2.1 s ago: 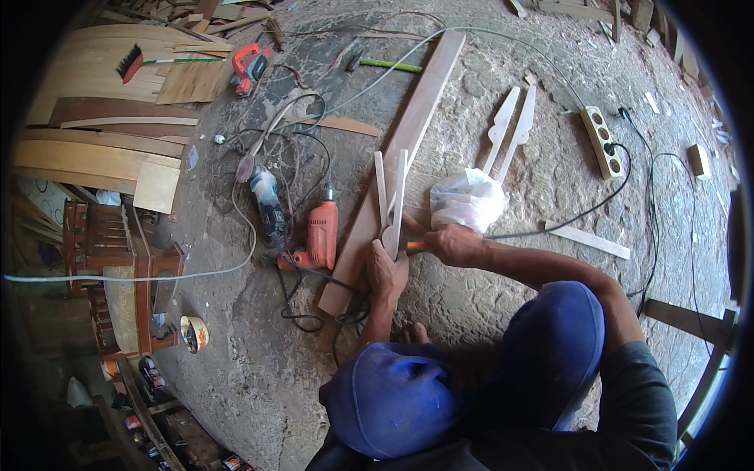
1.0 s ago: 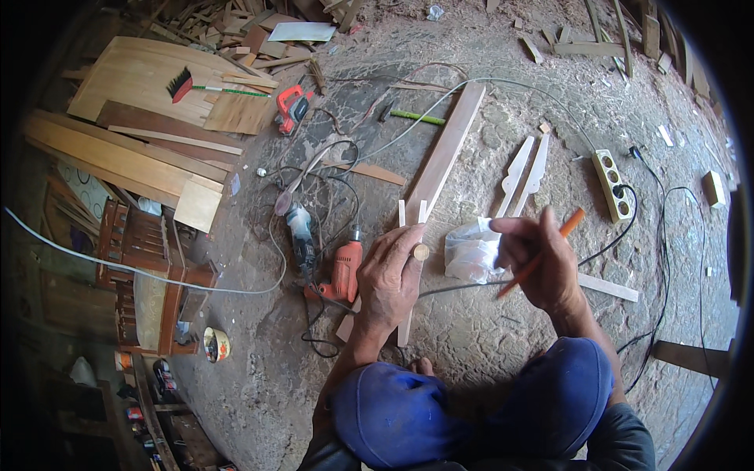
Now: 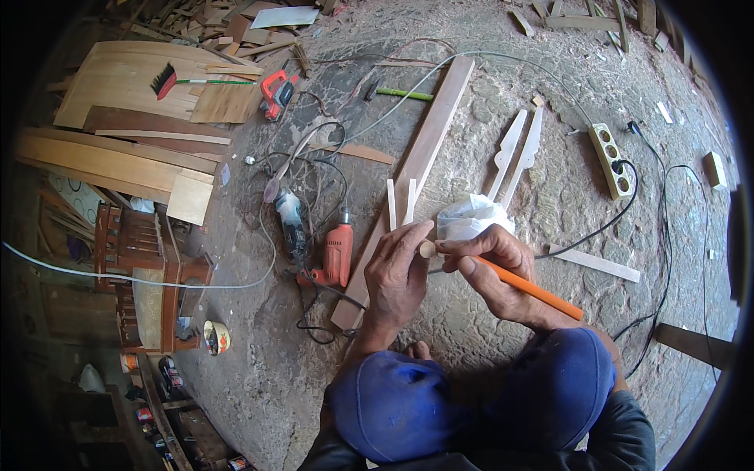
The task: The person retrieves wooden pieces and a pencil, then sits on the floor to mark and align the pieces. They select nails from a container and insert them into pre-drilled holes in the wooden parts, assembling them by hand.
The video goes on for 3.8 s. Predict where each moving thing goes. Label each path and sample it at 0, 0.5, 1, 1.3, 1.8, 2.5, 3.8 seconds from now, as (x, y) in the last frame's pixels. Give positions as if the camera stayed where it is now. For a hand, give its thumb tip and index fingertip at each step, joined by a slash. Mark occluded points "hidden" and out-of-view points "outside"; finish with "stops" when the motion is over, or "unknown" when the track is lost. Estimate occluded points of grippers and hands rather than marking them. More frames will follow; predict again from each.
pair of shaped wooden strips: (401, 219) (402, 219) (401, 219) (401, 220) (401, 220) (401, 221) (391, 239)
orange carpenter's pencil: (514, 280) (511, 278) (509, 277) (508, 275) (509, 274) (513, 269) (459, 234)
short wooden dowel: (428, 248) (429, 249) (430, 250) (430, 251) (430, 250) (432, 252) (448, 244)
left hand: (421, 250)/(425, 221) (423, 253)/(429, 222) (422, 254)/(429, 224) (422, 254)/(429, 225) (423, 253)/(429, 225) (425, 253)/(428, 227) (386, 250)/(392, 245)
right hand: (465, 261)/(459, 251) (453, 264)/(452, 262) (451, 265)/(449, 260) (449, 263)/(449, 260) (448, 262)/(448, 257) (456, 255)/(453, 252) (460, 251)/(451, 236)

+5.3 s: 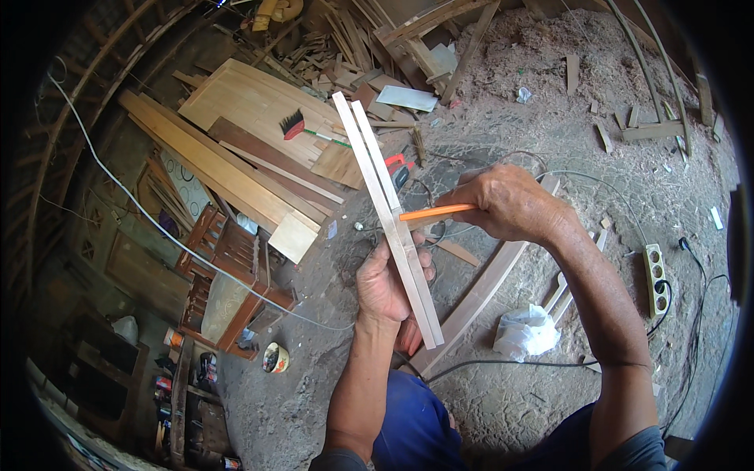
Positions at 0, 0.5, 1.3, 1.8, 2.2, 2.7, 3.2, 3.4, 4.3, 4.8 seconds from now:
orange carpenter's pencil: (438, 211) (441, 208) (436, 210) (434, 211) (429, 213) (433, 211) (426, 218) stops
left hand: (379, 237)/(401, 222) (381, 240)/(403, 222) (380, 240)/(401, 223) (380, 239)/(401, 223) (375, 238)/(400, 223) (377, 238)/(401, 225) (378, 235)/(404, 213) (381, 232)/(401, 213) (394, 234)/(402, 215) (395, 236)/(401, 216)

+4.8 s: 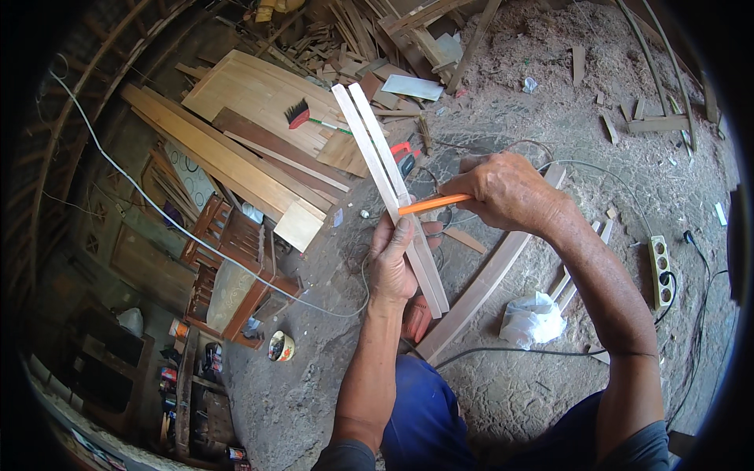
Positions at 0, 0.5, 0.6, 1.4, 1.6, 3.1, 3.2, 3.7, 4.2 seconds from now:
pair of shaped wooden strips: (397, 203) (414, 190) (418, 192) (397, 213) (413, 218) (276, 457) (248, 457) (210, 421) (216, 372)
orange carpenter's pencil: (435, 203) (456, 195) (459, 196) (458, 181) (443, 177) (381, 458) (327, 459) (262, 403) (301, 380)
short wooden dowel: hidden (441, 202) (444, 201) (447, 179) (423, 185) hidden hidden hidden hidden
left hand: (404, 219)/(410, 199) (430, 216)/(426, 200) (432, 216)/(426, 200) (409, 226)/(406, 204) (427, 240)/(414, 209) (264, 463)/(284, 466) (238, 460)/(253, 462) (204, 420)/(214, 425) (208, 373)/(217, 378)
right hand: (460, 203)/(449, 195) (468, 204)/(458, 191) (467, 206)/(458, 192) (462, 192)/(458, 175) (454, 200)/(452, 187) outside (305, 460)/(321, 461) (250, 407)/(258, 398) (303, 385)/(304, 380)

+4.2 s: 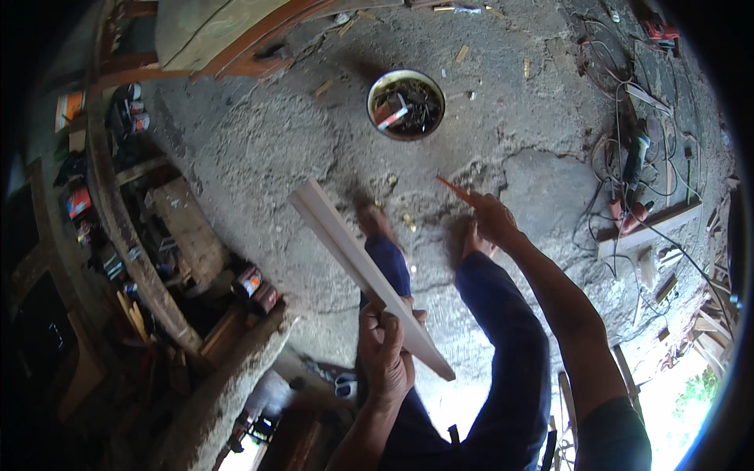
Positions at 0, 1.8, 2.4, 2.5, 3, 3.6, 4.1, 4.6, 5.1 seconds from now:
pair of shaped wooden strips: (375, 283) (259, 244) (265, 239) (265, 237) (263, 232) (264, 228) (264, 226) (265, 228) (261, 232)
orange carpenter's pencil: (455, 190) (420, 174) stops
small red and white box: (391, 112) (440, 61) (453, 109) stops
left hand: (393, 319)/(389, 299) (266, 265)/(255, 225) (267, 254)/(261, 217) (266, 251)/(261, 215) (260, 253)/(257, 217) (264, 242)/(260, 206) (266, 239)/(261, 202) (266, 239)/(263, 204) (275, 227)/(264, 203)
right hand: (480, 214)/(472, 198) (447, 69)/(452, 63) (425, 87)/(423, 78) (412, 102)/(411, 94) (421, 97)/(418, 93) (417, 98)/(416, 95) (417, 90)/(412, 88) (428, 97)/(415, 96) (425, 92)/(408, 88)

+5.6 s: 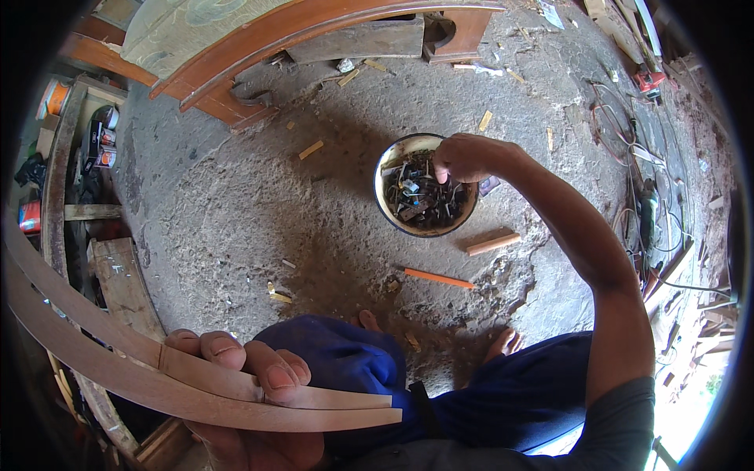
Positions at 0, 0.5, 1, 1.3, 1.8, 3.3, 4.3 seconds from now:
left hand: (185, 414)/(174, 321) (188, 436)/(161, 339) (180, 426)/(164, 356) (180, 420)/(161, 361) (180, 420)/(165, 344) (190, 433)/(172, 351) (193, 429)/(180, 342)
right hand: (460, 172)/(440, 178) (447, 174)/(433, 172) (461, 171)/(439, 174) (441, 166)/(417, 157) (438, 159)/(426, 159) (421, 164)/(419, 164) (432, 163)/(426, 165)

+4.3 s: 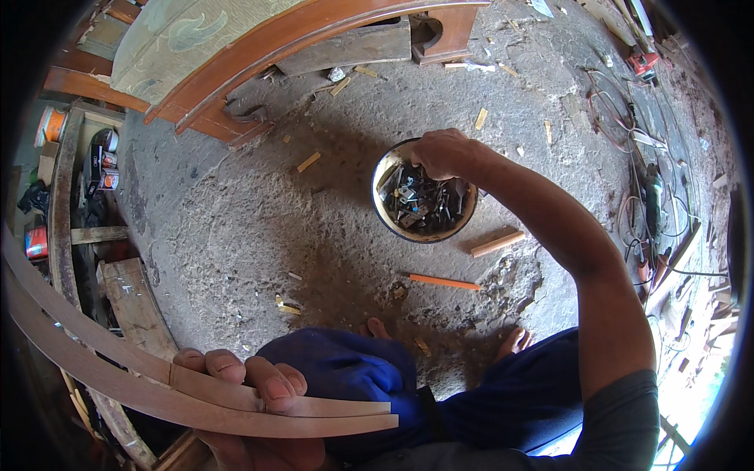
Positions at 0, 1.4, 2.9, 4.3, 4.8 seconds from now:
pair of shaped wooden strips: (188, 398) (191, 385) (190, 387) (327, 226) (345, 223)
enamel bowl of nails and hardware: (424, 191) (424, 191) (424, 191) (441, 190) (440, 193)
left hand: (202, 443)/(186, 365) (187, 425)/(189, 357) (188, 425)/(191, 355) (324, 222)/(323, 219) (395, 193)/(390, 186)
right hand: (430, 166)/(424, 169) (433, 160)/(428, 161) (424, 175)/(418, 174) (474, 164)/(473, 153) (477, 199)/(478, 195)

